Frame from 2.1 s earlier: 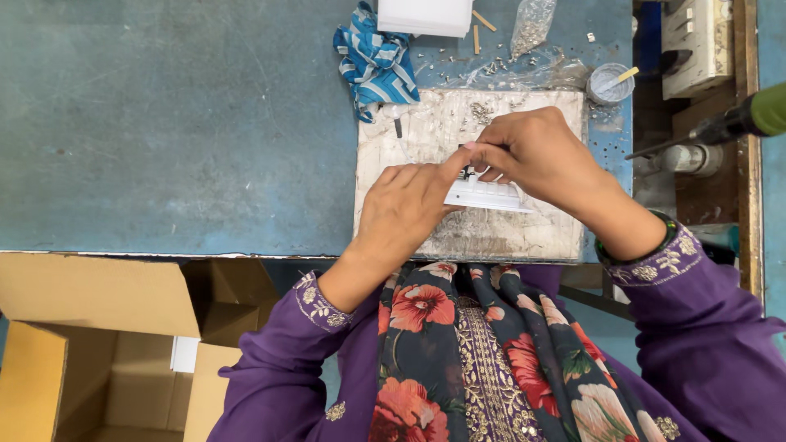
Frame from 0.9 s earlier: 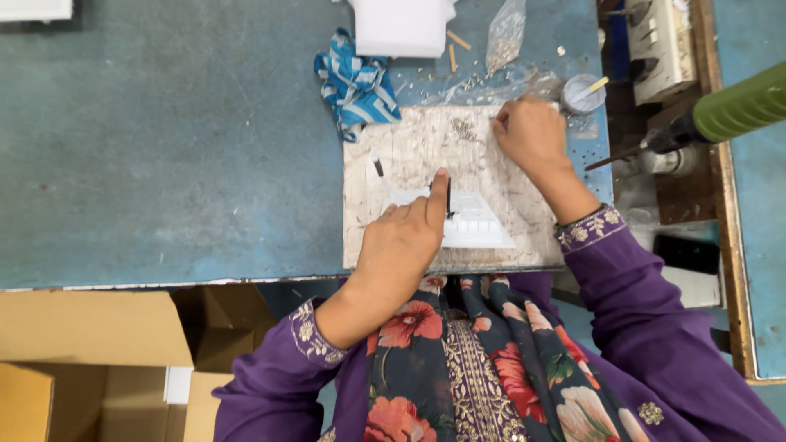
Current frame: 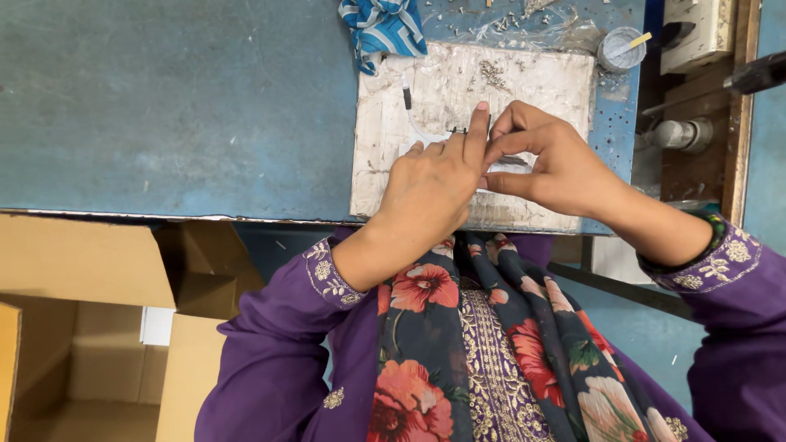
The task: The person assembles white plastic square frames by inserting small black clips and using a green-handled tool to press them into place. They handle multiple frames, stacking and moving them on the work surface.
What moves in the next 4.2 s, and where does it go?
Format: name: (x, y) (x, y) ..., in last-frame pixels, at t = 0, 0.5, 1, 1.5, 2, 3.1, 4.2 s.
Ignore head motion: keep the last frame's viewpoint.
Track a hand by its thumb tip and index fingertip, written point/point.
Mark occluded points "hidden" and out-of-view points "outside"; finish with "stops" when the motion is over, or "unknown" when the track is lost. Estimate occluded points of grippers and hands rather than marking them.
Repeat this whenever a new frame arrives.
green-handled electric screwdriver: (764, 72) (764, 72) (764, 72) (764, 72) outside (739, 119) (783, 69)
left hand: (464, 180)/(477, 103) (460, 175)/(476, 103) (465, 171)/(481, 98) (465, 169)/(484, 101) (455, 188)/(480, 102) (459, 172)/(479, 89) (483, 174)/(496, 87)
right hand: (488, 190)/(482, 168) (492, 184)/(489, 162) (495, 167)/(502, 161) (520, 168)/(530, 160) outside (708, 97)/(739, 76) (725, 36)/(766, 19)

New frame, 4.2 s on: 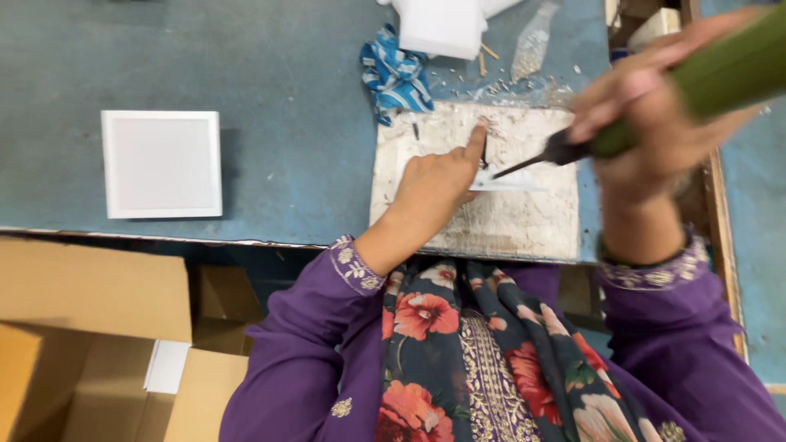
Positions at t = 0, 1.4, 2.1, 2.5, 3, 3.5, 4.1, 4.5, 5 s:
white square plastic frame: (491, 180) (650, 237) outside hidden hidden hidden hidden hidden hidden
green-handled electric screwdriver: (682, 92) (715, 111) stops
blue patterned cloth: (394, 76) (394, 76) (394, 76) (394, 76) (371, 61) (396, 112) (448, 114) (430, 131) (443, 192)
left hand: (475, 195)/(482, 120) (560, 229)/(554, 182) (403, 209)/(407, 201) (385, 206)/(391, 200) (366, 76)/(352, 25) (433, 174)/(404, 98) (345, 155)/(407, 103) (425, 194)/(412, 113) (434, 262)/(465, 193)
right hand: (639, 70)/(667, 58) (682, 276)/(646, 267) outside unknown

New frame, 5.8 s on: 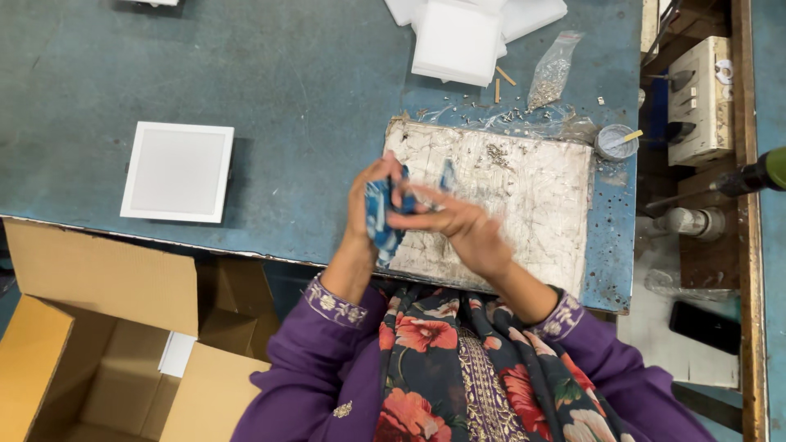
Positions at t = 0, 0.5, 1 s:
blue patterned cloth: (387, 211) (415, 219) (421, 202)
left hand: (373, 146)/(390, 169) (405, 197)/(408, 164) (407, 163)/(411, 152)
right hand: (504, 212)/(413, 178) (413, 279)/(418, 173) (473, 217)/(455, 179)

